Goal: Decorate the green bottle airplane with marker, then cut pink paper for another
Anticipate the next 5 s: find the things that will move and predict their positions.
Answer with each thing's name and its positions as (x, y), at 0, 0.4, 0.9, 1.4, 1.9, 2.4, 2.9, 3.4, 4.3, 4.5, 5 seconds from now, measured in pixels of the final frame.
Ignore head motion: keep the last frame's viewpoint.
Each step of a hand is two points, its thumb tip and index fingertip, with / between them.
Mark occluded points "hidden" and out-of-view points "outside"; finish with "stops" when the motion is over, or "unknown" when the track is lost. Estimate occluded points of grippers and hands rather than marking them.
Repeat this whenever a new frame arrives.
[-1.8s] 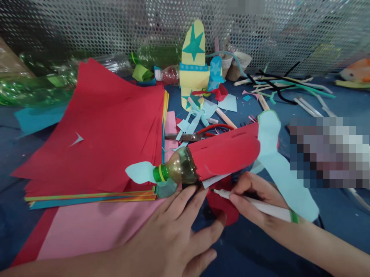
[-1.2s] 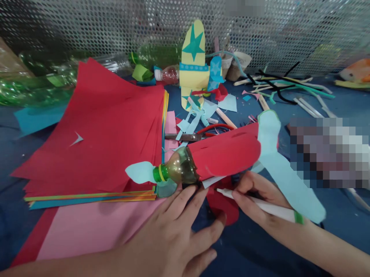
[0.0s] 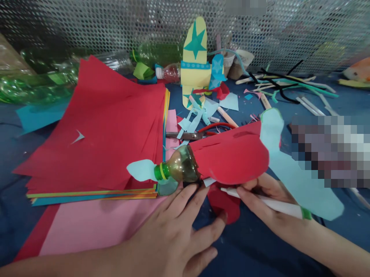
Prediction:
right hand: (234, 186)/(249, 197) (235, 187)/(250, 198) (236, 187)/(246, 197) (237, 189)/(245, 199) (236, 188)/(241, 195) (236, 187)/(248, 198) (236, 189)/(244, 197) (237, 186)/(241, 195) (232, 191)/(243, 199) (234, 190)/(240, 197) (234, 189)/(238, 197)

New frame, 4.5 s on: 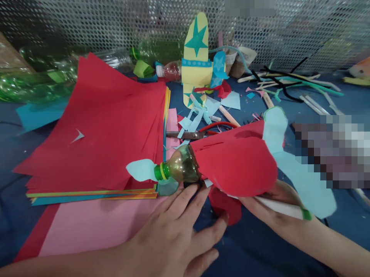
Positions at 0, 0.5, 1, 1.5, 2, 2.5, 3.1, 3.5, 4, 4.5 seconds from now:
right hand: (235, 190)/(242, 198) (236, 190)/(240, 197) (234, 191)/(245, 202) (235, 189)/(244, 199) (237, 189)/(246, 198) (239, 187)/(250, 199) (243, 186)/(254, 200) (243, 187)/(254, 199) (240, 185)/(251, 198) (256, 177)/(259, 186)

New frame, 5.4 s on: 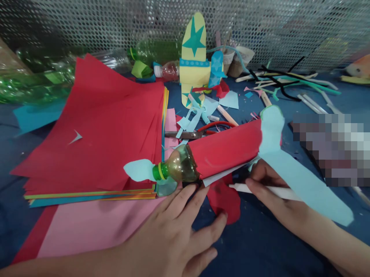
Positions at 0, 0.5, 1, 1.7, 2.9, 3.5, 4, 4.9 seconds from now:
right hand: (251, 177)/(257, 187) (249, 177)/(254, 185) (249, 175)/(254, 182) (253, 175)/(259, 186) (248, 175)/(255, 185) (254, 174)/(257, 183) (255, 175)/(260, 186) (243, 187)/(257, 200)

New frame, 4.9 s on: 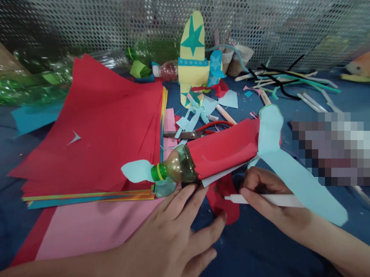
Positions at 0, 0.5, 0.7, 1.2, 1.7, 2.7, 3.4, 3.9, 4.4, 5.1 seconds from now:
right hand: (242, 187)/(256, 200) (240, 187)/(255, 201) (242, 186)/(257, 199) (243, 189)/(257, 203) (243, 186)/(258, 200) (241, 187)/(256, 200) (244, 185)/(257, 199) (246, 176)/(254, 189) (243, 180)/(253, 193) (238, 179)/(248, 193)

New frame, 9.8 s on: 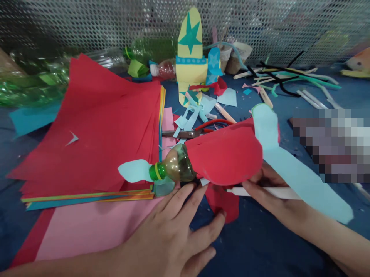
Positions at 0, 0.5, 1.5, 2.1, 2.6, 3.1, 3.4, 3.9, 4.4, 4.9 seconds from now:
right hand: (249, 176)/(259, 190) (248, 178)/(253, 188) (243, 176)/(253, 190) (244, 176)/(255, 188) (245, 176)/(255, 188) (244, 177)/(252, 188) (241, 174)/(256, 184) (250, 178)/(267, 192) stops

